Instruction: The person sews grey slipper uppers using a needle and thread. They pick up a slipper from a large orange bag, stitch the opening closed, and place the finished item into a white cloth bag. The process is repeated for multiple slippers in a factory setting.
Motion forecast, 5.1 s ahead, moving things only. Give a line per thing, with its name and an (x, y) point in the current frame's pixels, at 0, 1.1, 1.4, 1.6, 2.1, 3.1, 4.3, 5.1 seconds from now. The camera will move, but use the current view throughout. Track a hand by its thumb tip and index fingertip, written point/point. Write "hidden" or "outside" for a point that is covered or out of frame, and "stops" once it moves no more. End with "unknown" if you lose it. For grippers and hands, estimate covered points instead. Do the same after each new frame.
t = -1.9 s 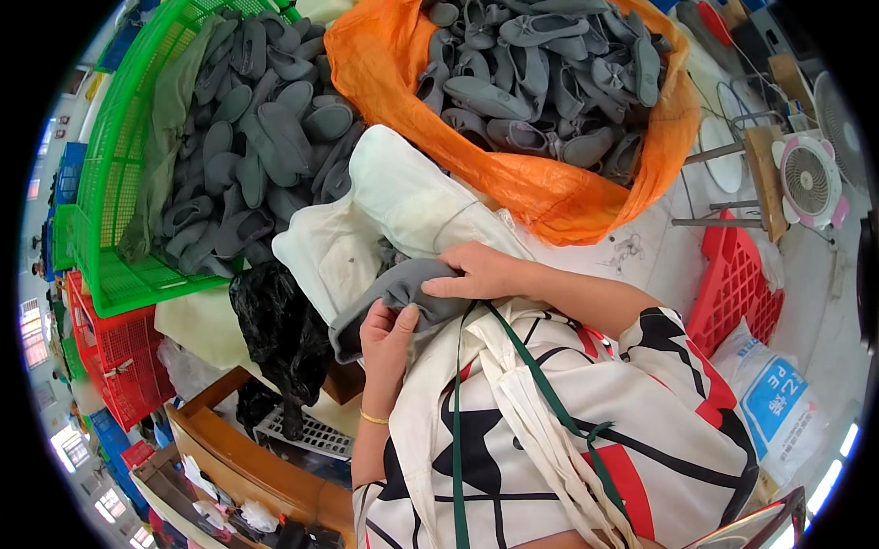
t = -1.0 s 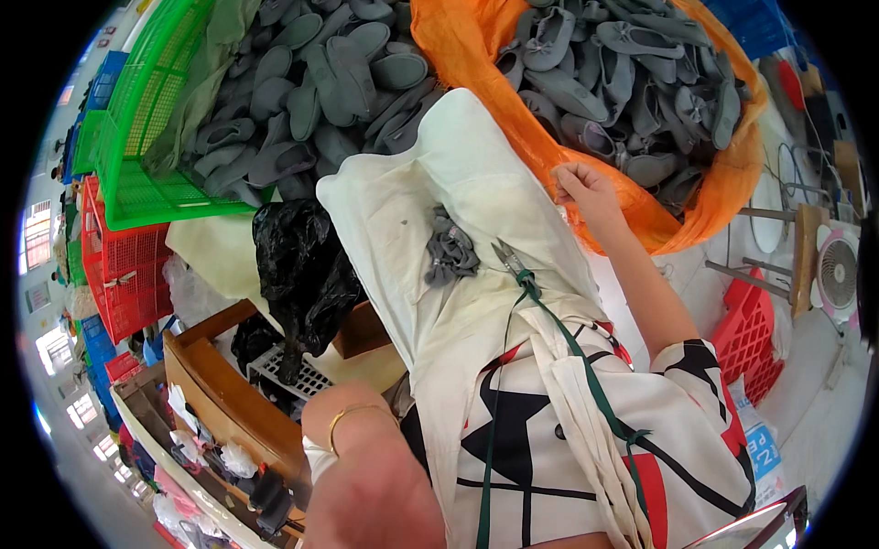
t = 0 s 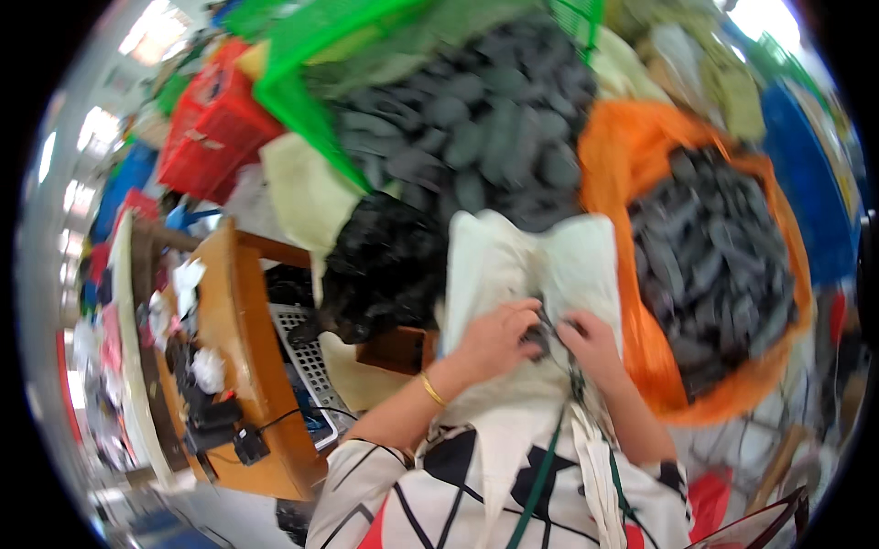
small grey fabric bow: (541, 334) (533, 356) (531, 369) (529, 373) (529, 382) (531, 394) (514, 332) (556, 322)
sewing needle with grey thread: hidden hidden (535, 362) (532, 365) (530, 370) (532, 386) (703, 318) (560, 320)
left hand: (533, 339)/(532, 320) (512, 361)/(518, 348) (512, 367)/(519, 356) (512, 370)/(520, 358) (515, 380)/(520, 367) (523, 399)/(529, 386) (502, 335)/(506, 326) (546, 326)/(549, 319)
right hand: (560, 329)/(560, 329) (561, 354)/(558, 348) (550, 370)/(542, 362) (548, 373)/(540, 367) (543, 380)/(533, 375) (538, 386)/(533, 364) (729, 305)/(728, 320) (567, 331)/(569, 315)

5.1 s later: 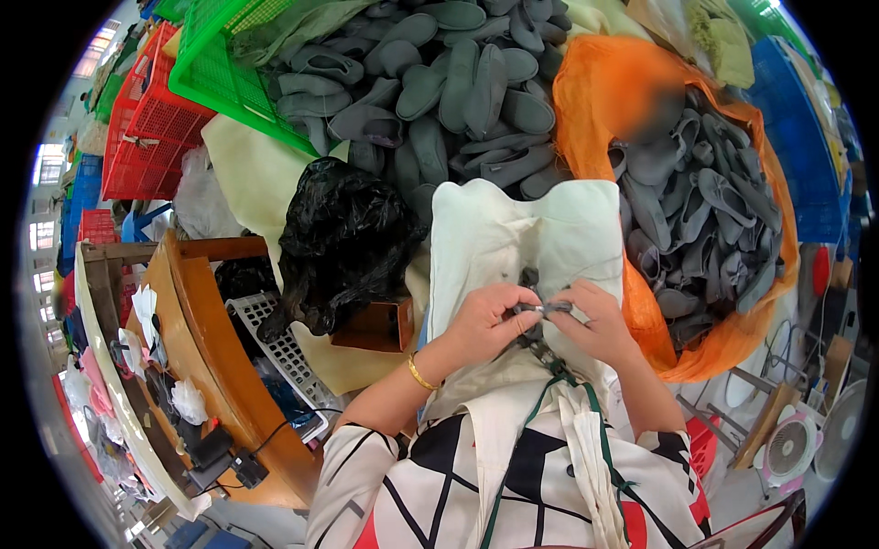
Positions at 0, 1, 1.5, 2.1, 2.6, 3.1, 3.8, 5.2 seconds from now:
grey fabric slipper: hidden (439, 219) (439, 237) (476, 349) (466, 322) (470, 309) stops
small grey fabric bow: (544, 310) (607, 244) (593, 231) (567, 304) (563, 298) (495, 336) stops
sewing needle with grey thread: (548, 306) hidden hidden hidden (572, 293) (525, 319) (502, 320) (503, 323)
left hand: (533, 317)/(536, 307) (435, 229)/(424, 214) (440, 248)/(423, 221) (483, 361)/(470, 363) (474, 332)/(472, 313) (472, 308)/(472, 298) (475, 307)/(476, 300) (479, 312)/(480, 303)
right hand: (557, 318)/(558, 300) (609, 256)/(611, 257) (595, 247)/(596, 248) (564, 309)/(558, 311) (564, 306)/(552, 304) (523, 337)/(520, 323) (510, 324)/(505, 317) (510, 328)/(507, 320)

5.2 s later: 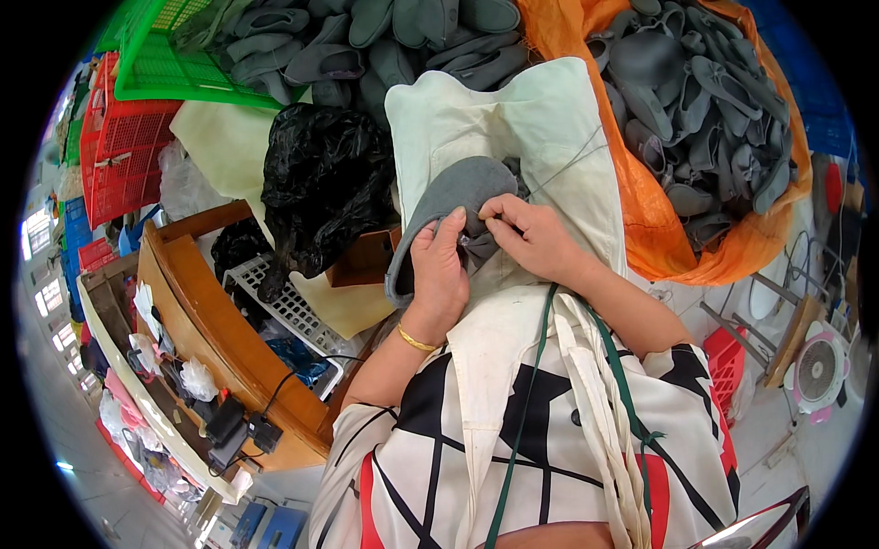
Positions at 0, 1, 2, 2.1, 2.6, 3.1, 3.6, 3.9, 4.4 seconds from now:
grey fabric slipper: (448, 209) (452, 209) (436, 164) (442, 158) (516, 199) (524, 200) (513, 191) (509, 189) (506, 190)
small grey fabric bow: (477, 244) hidden hidden hidden (502, 209) (474, 310) (510, 214) (511, 219) (502, 211)
sewing needle with grey thread: (485, 221) (470, 191) (517, 186) (526, 184) (746, 211) (730, 212) (779, 270) (791, 279) (610, 197)
left hand: (455, 212)/(457, 204) (478, 233)/(483, 219) (482, 219)/(461, 214) (484, 219)/(460, 209) (516, 226)/(514, 211) (524, 247)/(523, 264) (529, 223)/(516, 192) (514, 237)/(497, 219) (494, 216)/(501, 221)
right hand: (494, 226)/(490, 217) (480, 209)/(480, 201) (516, 194)/(513, 203) (525, 191)/(522, 201) (765, 205)/(760, 217) (751, 205)/(745, 212) (795, 268)/(791, 272) (808, 282)/(803, 285) (612, 203)/(606, 198)

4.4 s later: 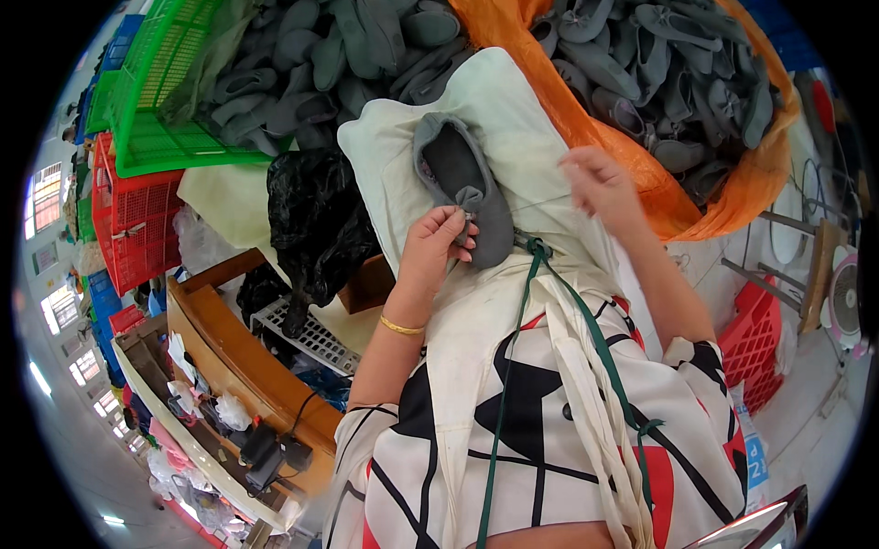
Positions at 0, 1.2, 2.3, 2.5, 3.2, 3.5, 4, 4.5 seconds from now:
grey fabric slipper: (463, 185) (457, 180) stops
small grey fabric bow: (467, 206) (471, 210) (488, 217) (486, 218) (487, 216) (490, 218) (491, 222) (481, 238)
sewing needle with grey thread: (566, 165) (481, 220) (498, 224) (497, 224) (497, 220) (497, 218) (487, 220) (479, 222)
left hand: (460, 212)/(469, 216) (458, 214)/(467, 211) (489, 225)/(486, 220) (487, 225)/(486, 221) (483, 222)/(481, 217) (486, 225)/(486, 220) (491, 229)/(488, 225) (491, 237)/(487, 225)
right hand: (569, 170)/(563, 167) (497, 225)/(488, 222) (496, 224)/(493, 224) (499, 226)/(490, 223) (502, 228)/(491, 223) (500, 225)/(496, 222) (491, 233)/(480, 206) (484, 228)/(488, 224)

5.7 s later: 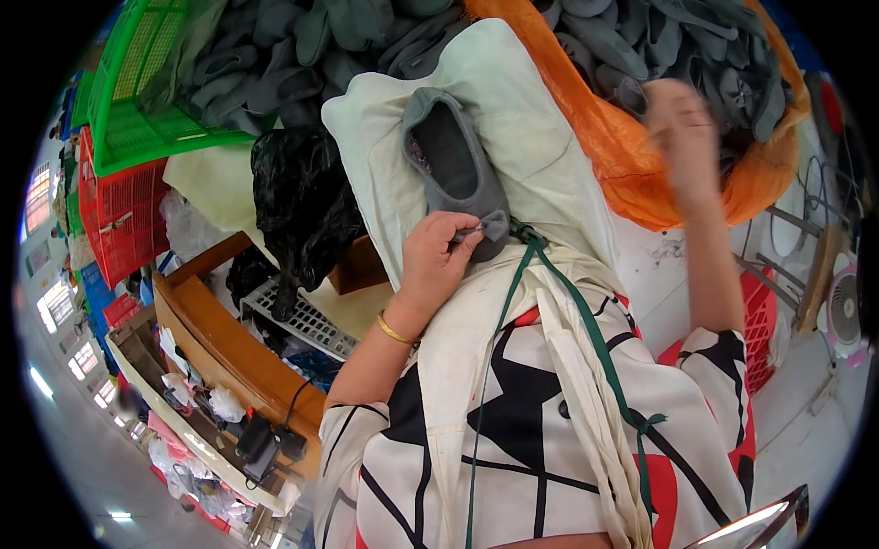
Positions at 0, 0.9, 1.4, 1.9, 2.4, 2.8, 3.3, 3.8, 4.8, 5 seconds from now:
grey fabric slipper: (455, 172) (451, 168) (450, 168) (450, 168) (442, 156) (443, 177) stops
small grey fabric bow: (483, 228) (488, 230) (489, 230) (486, 233) (472, 227) (470, 236) (474, 236) (466, 233) stops
sewing needle with grey thread: (651, 93) (488, 211) (483, 213) (478, 210) (446, 211) (436, 172) (733, 21) (486, 144) (471, 232) (469, 232)
left hand: (477, 235)/(472, 227) (480, 240)/(475, 231) (482, 239)/(474, 234) (483, 240)/(476, 233) (470, 242)/(476, 231) (460, 243)/(456, 233) (464, 242)/(459, 235) (460, 241)/(449, 227) (457, 240)/(448, 232) (458, 240)/(448, 236)
right hand: (660, 100)/(652, 89) (505, 214)/(497, 208) (496, 211)/(491, 210) (487, 209)/(485, 205) (460, 210)/(461, 208) (437, 171)/(442, 181) (762, 19)/(758, 12) (494, 150)/(484, 148) (489, 238)/(483, 233) (487, 243)/(485, 235)

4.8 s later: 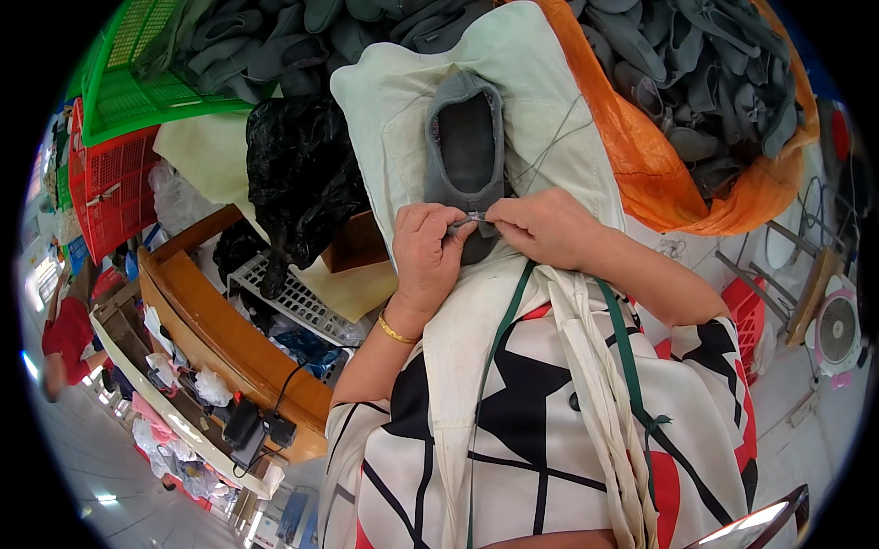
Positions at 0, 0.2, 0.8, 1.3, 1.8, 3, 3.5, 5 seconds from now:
sewing needle with grey thread: (485, 218) (482, 218) (472, 212) (475, 213) (481, 200) (800, 65) (472, 194) (474, 148)
right hand: (504, 226)/(498, 220) (500, 231)/(498, 222) (479, 217)/(485, 204) (482, 218)/(487, 209) (487, 203)/(488, 198) unknown

